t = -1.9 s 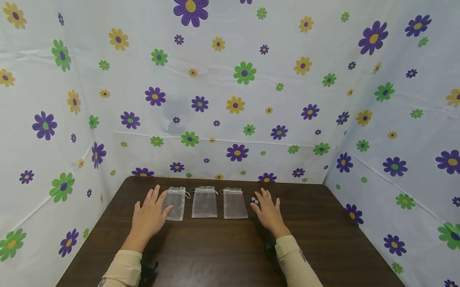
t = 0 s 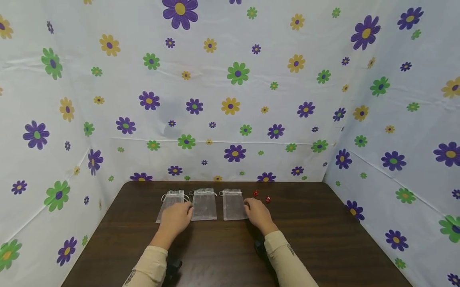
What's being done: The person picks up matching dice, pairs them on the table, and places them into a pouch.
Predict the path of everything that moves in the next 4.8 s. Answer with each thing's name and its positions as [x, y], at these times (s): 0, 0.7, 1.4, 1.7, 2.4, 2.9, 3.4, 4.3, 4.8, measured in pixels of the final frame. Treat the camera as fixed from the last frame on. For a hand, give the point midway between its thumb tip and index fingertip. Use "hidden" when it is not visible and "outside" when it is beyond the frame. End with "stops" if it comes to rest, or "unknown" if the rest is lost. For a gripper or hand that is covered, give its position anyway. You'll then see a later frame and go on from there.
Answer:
left hand: [191, 211] [212, 211] [222, 204] [222, 204] [223, 202] [222, 200] [220, 198] [221, 201] [224, 211]
right hand: [244, 206] [245, 207] [243, 209] [243, 208] [241, 203] [242, 202] [237, 200] [238, 203] [240, 210]

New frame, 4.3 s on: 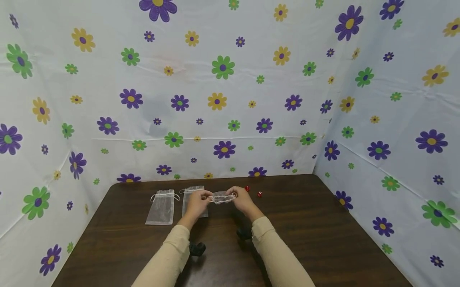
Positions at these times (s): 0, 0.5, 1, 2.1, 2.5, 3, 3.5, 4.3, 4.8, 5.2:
left hand: [212, 199] [215, 208] [213, 209] [210, 201] [219, 199] [218, 204] [218, 205] [218, 206] stops
right hand: [228, 200] [231, 207] [230, 210] [229, 210] [230, 211] stops

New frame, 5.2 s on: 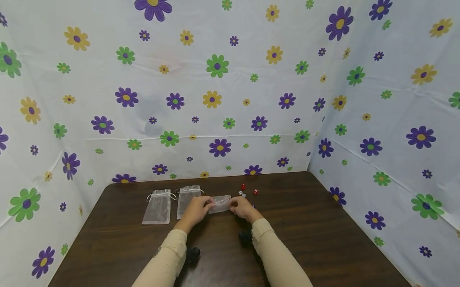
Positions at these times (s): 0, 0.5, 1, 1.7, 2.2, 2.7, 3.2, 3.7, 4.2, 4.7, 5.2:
right hand: [228, 211] [232, 212] [238, 197] [254, 189] [257, 189] [255, 191] [254, 193] stops

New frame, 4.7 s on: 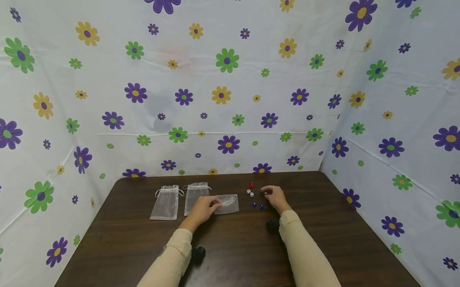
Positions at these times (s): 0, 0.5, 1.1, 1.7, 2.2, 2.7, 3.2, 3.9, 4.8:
right hand: [264, 195] [264, 196] [259, 197] [256, 199] [257, 197] [259, 186] [254, 182] [251, 187] [259, 188]

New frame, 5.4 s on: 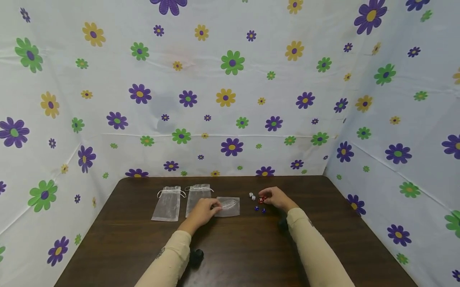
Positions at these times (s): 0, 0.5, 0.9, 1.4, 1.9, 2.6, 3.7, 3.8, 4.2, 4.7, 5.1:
red die: [261, 200] [261, 200] [260, 200] [260, 200] [259, 197] [254, 185] [239, 181] [238, 182] [233, 185] [229, 193] [231, 215]
right hand: [263, 201] [262, 202] [259, 201] [257, 202] [257, 199] [251, 186] [234, 182] [233, 183] [228, 186] [225, 195] [225, 193]

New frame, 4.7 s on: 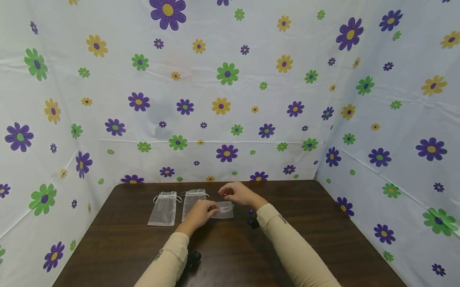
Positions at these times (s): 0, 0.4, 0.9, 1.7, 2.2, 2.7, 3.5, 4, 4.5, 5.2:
red die: [224, 196] [227, 217] stops
red die: [257, 204] [257, 204] [257, 204] [257, 204] [257, 204] [257, 204] [258, 203] [256, 201] [251, 196] [235, 190]
right hand: [221, 198] [221, 196] [227, 191] [242, 194] [255, 202] [256, 206] [257, 207] [255, 203] [250, 198] [232, 191]

